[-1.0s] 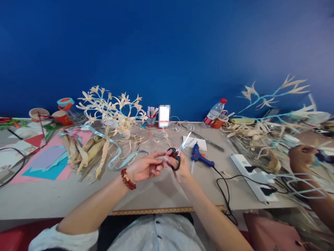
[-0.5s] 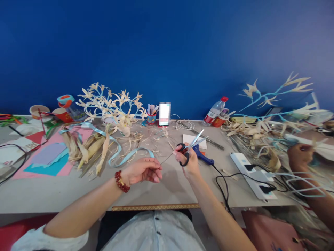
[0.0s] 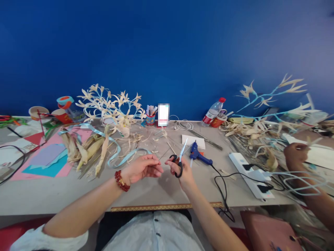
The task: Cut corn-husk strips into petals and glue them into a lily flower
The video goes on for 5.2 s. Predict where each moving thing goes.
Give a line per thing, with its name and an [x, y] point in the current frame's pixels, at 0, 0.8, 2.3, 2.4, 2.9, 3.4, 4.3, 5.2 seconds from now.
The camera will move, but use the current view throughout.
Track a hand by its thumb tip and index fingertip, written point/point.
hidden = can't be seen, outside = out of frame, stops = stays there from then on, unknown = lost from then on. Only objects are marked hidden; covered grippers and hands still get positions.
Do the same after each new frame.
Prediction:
black-handled scissors: [179, 160] [176, 155] [166, 175] [166, 175] [165, 170] [163, 167] [162, 167] [170, 157]
right hand: [168, 161]/[170, 161] [163, 158]/[167, 157] [159, 178]/[168, 182] [159, 178]/[167, 181] [158, 173]/[167, 180] [156, 166]/[163, 176] [154, 166]/[162, 176] [160, 162]/[163, 163]

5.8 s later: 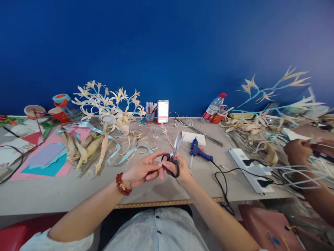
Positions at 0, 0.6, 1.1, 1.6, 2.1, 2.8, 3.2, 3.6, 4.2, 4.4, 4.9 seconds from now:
black-handled scissors: [173, 158] [173, 155] [169, 165] [166, 164] [173, 167] [165, 172] [166, 172] [165, 172] [162, 177] [161, 178] [96, 234]
thin metal wire: [162, 163] [159, 174] [158, 165] [160, 170] [159, 156] [160, 160] [160, 159] [160, 160] [156, 165] [156, 166] [87, 222]
left hand: [164, 163]/[168, 154] [163, 170]/[160, 172] [158, 159]/[156, 164] [158, 173]/[161, 172] [157, 160]/[156, 161] [159, 162]/[159, 165] [159, 162]/[160, 165] [158, 163]/[158, 165] [156, 167]/[154, 170] [154, 168]/[152, 172] [81, 229]/[76, 246]
right hand: [163, 161]/[164, 162] [164, 158]/[166, 159] [159, 172]/[160, 172] [164, 176]/[164, 176] [170, 165]/[169, 175] [157, 175]/[167, 179] [158, 173]/[166, 181] [157, 175]/[168, 180] [157, 180]/[164, 185] [156, 181]/[163, 186] [93, 250]/[102, 238]

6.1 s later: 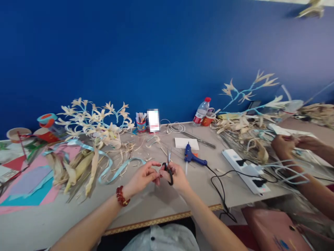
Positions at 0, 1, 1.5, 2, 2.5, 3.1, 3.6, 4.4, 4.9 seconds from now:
black-handled scissors: [168, 168] [166, 188] [166, 186] [162, 176] [158, 179] [202, 186] [198, 178] stops
left hand: [159, 172]/[161, 167] [155, 167]/[159, 159] [155, 154]/[160, 150] [159, 173]/[161, 170] [160, 175]/[162, 174] [153, 180]/[156, 183] [152, 176]/[153, 181] [156, 180]/[156, 184] [156, 180]/[157, 184]
right hand: [160, 171]/[161, 172] [167, 191]/[172, 186] [168, 193]/[172, 183] [153, 181]/[159, 182] [160, 185]/[159, 183] [209, 189]/[209, 191] [204, 178]/[204, 178] [186, 124]/[188, 121] [169, 142]/[168, 142]

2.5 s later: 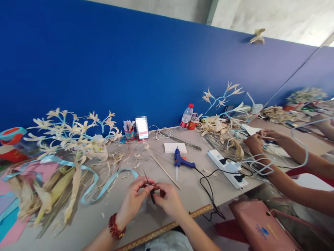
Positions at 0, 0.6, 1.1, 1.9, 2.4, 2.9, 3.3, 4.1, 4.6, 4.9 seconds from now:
black-handled scissors: [150, 190] [194, 189] [189, 182] stops
thin metal wire: [152, 185] hidden hidden hidden hidden [142, 176] [141, 176] [134, 171] stops
left hand: [152, 185]/[154, 183] [145, 191]/[148, 194] [144, 188]/[145, 192] [148, 190]/[148, 195] [148, 190]/[149, 195] [121, 179]/[125, 179] [123, 176]/[126, 176] [130, 169]/[129, 169] [132, 168]/[130, 167] [133, 168]/[131, 168]
right hand: [152, 195]/[152, 193] [200, 192]/[200, 194] [195, 181]/[195, 181] [175, 129]/[176, 127] [159, 149]/[159, 149] [145, 175]/[144, 175] [144, 176]/[143, 177] [136, 173]/[136, 176] stops

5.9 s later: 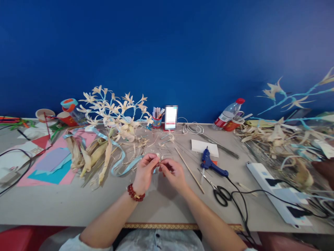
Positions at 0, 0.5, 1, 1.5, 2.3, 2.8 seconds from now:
small corn-husk piece: [158, 157] [159, 157] [160, 157] [160, 157] [163, 160] [166, 166]
left hand: [159, 158]/[157, 159] [160, 160]/[158, 159] [160, 160]/[159, 159] [161, 161]/[160, 161] [163, 165]/[163, 166] [167, 170]/[165, 170]
right hand: [160, 165]/[160, 167] [161, 165]/[160, 168] [161, 165]/[160, 168] [161, 165]/[159, 168] [169, 162]/[164, 158] [168, 166]/[169, 167]

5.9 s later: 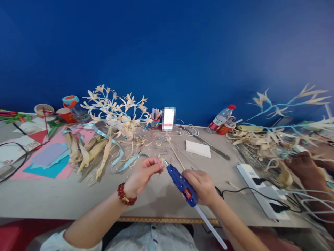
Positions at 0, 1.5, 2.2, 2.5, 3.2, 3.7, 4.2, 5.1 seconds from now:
blue hot glue gun: [181, 184] [202, 157] stops
small corn-husk piece: [162, 162] [161, 163] [167, 171] stops
left hand: [164, 165]/[161, 168] [163, 167]/[159, 168] [169, 176]/[165, 176] [168, 175]/[165, 177] [165, 173]/[165, 176] stops
right hand: [183, 186]/[181, 182] [207, 164]/[206, 158] [173, 171]/[170, 171] [172, 171]/[171, 172] [170, 170]/[171, 172] stops

